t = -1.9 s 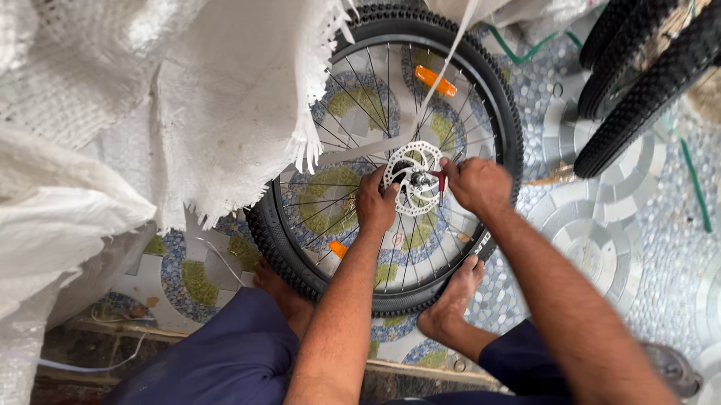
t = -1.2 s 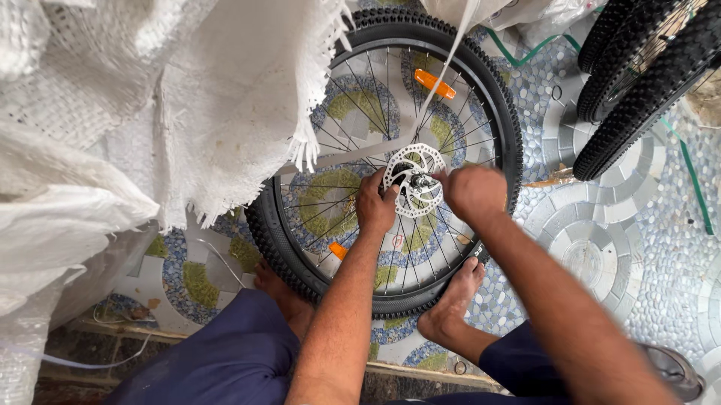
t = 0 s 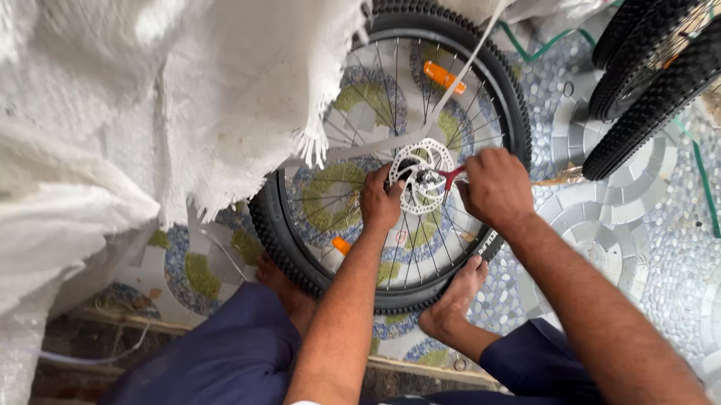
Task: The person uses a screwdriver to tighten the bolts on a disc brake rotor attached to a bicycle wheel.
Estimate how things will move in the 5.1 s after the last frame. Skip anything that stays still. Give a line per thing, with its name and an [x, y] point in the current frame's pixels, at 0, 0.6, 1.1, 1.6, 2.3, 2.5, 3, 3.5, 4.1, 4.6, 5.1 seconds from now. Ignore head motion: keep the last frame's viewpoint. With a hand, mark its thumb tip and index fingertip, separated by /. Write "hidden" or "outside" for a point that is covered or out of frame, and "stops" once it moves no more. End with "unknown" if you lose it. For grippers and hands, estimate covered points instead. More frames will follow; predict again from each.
red Y-shaped hex wrench: [451, 175] [438, 175] [447, 175] hidden hidden hidden [425, 170] [433, 199] [416, 194] [425, 198] [432, 198]
left hand: [402, 186]/[394, 166] [399, 186]/[390, 167] [466, 117]/[450, 104] [496, 110]/[485, 108] [509, 133]/[488, 128] [518, 142]/[494, 141] [389, 169]/[373, 160] [408, 208]/[364, 175] [408, 203]/[365, 176] [407, 206]/[368, 177] [404, 208]/[370, 181]
right hand: [460, 175]/[477, 175] [433, 166]/[449, 181] [435, 175]/[432, 167] [440, 172]/[431, 168] [433, 171]/[426, 163] [438, 169]/[436, 156] [423, 168]/[435, 166] [428, 203]/[430, 195] [428, 202]/[416, 194] [425, 197]/[439, 198] [426, 194]/[440, 213]

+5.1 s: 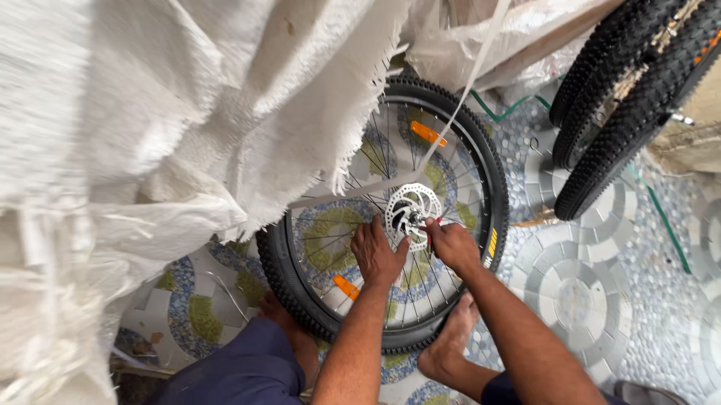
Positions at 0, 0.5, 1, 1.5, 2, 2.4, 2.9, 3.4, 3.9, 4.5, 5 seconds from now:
red Y-shaped hex wrench: [431, 227] [432, 232] [432, 237] [427, 235] [417, 228] [420, 232] [425, 224] [426, 235] [422, 231] [415, 213] [413, 212]
long white plastic strap: [439, 139] [434, 114] [435, 100] hidden hidden hidden hidden hidden hidden hidden hidden
left hand: [407, 238]/[375, 215] [480, 206]/[422, 191] [498, 75]/[461, 75] unknown
right hand: [426, 224]/[439, 241] [433, 234]/[440, 225] [433, 242]/[449, 237] [436, 236]/[445, 237] [418, 229]/[434, 233] [420, 235]/[437, 234] [412, 226]/[427, 246] [424, 226]/[432, 250] [416, 233]/[442, 234] [404, 217]/[419, 218] [420, 197]/[420, 200]

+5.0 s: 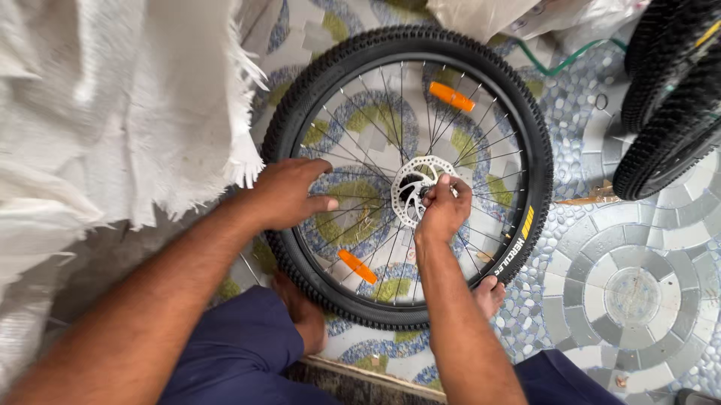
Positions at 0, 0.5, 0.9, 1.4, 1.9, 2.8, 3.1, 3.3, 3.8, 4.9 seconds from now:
red Y-shaped hex wrench: [437, 194] [433, 217] [439, 218] [396, 385] [396, 385] [458, 219] [445, 207] [442, 202] [446, 200] [447, 195]
left hand: [332, 208]/[328, 171] [333, 211]/[327, 171] [335, 211]/[330, 177] [333, 208]/[330, 165] [392, 212]/[380, 174] [412, 208]/[400, 174] [428, 214]/[405, 179] [428, 212]/[405, 178] [421, 210]/[404, 181] [414, 206]/[396, 184]
right hand: [444, 178]/[444, 181] [431, 240]/[435, 205] [417, 235]/[436, 220] [445, 246]/[456, 256] [427, 339]/[429, 329] [454, 221]/[459, 215] [443, 209]/[440, 204] [446, 207]/[438, 201] [434, 204]/[460, 206] [435, 192]/[447, 219]

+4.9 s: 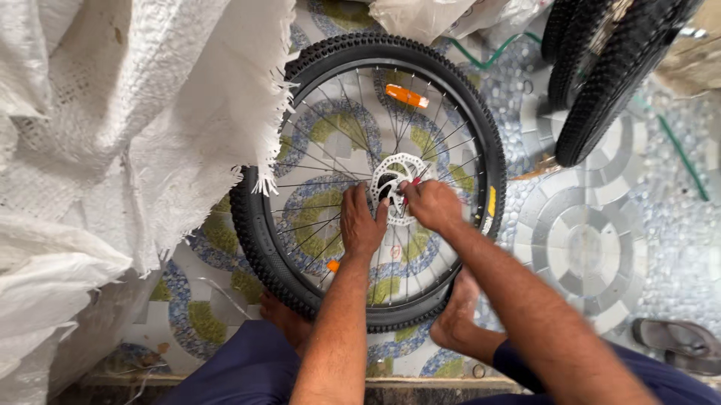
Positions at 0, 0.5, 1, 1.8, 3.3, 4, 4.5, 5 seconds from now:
red Y-shaped hex wrench: [415, 183] [409, 200] [411, 198] [406, 200] [406, 191] [421, 196] hidden hidden
left hand: [386, 201]/[363, 182] [384, 202]/[361, 183] [384, 201]/[362, 182] [385, 203]/[365, 185] [379, 178]/[367, 173] [443, 127]/[437, 120] [463, 126]/[450, 122] [474, 143]/[456, 132]
right hand: [404, 183]/[420, 207] [415, 189]/[428, 196] [406, 197]/[430, 194] [412, 201]/[426, 197] [400, 194]/[418, 202] [409, 203]/[402, 193] [418, 200]/[408, 200] [411, 179]/[405, 172]

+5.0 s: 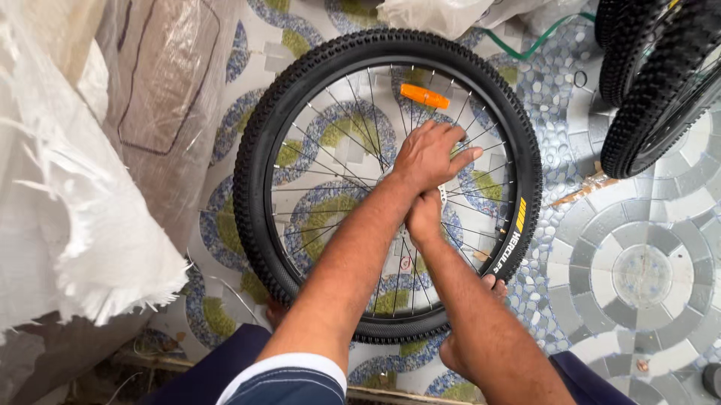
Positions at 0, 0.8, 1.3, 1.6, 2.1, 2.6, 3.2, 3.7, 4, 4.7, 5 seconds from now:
red Y-shaped hex wrench: hidden hidden hidden [422, 210] [407, 210] [412, 221] [415, 208] [473, 222] [462, 232] stops
left hand: [478, 153]/[461, 137] [369, 186]/[350, 178] [382, 228]/[369, 196] [388, 233]/[351, 194] [388, 234]/[351, 194] [387, 234]/[351, 194] [410, 232]/[391, 209] [389, 216]/[370, 199] [387, 215]/[367, 198] [383, 213]/[365, 198] [382, 211]/[364, 197]
right hand: [406, 186]/[400, 178] [397, 182]/[411, 182] [363, 216]/[357, 200] [426, 202]/[431, 193] [425, 207]/[415, 203] [425, 209]/[454, 166] [418, 199]/[420, 186] [486, 232]/[497, 228] [471, 226]/[481, 218] [457, 263]/[461, 247] [454, 268]/[463, 248]

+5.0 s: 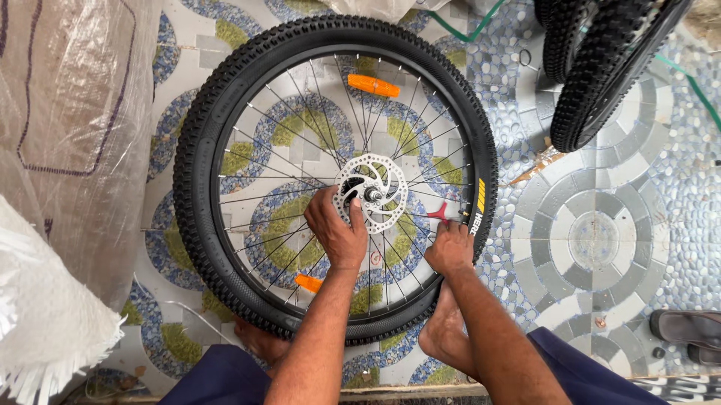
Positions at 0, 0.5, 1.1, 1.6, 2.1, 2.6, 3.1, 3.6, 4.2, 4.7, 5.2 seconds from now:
red Y-shaped hex wrench: [439, 213] [432, 210] [442, 223] [448, 193] [423, 201] [390, 190] [398, 179] [393, 199] stops
left hand: [356, 201]/[336, 188] [357, 199]/[338, 186] [442, 225]/[436, 209] [437, 185]/[432, 185] [400, 198]/[396, 190] [374, 211]/[333, 163] [387, 203]/[372, 172] [393, 197]/[393, 188] [392, 197]/[391, 192] [418, 237]/[413, 231] [420, 245]/[417, 236]
right hand: [435, 249]/[442, 229] [431, 228]/[430, 221] [442, 227]/[445, 227] [464, 215]/[480, 199] [422, 204]/[420, 194] [405, 194]/[392, 188] [391, 190]/[401, 165] [395, 183]/[405, 195] [402, 198]/[416, 193] [394, 195]/[412, 193] [391, 182]/[410, 202]

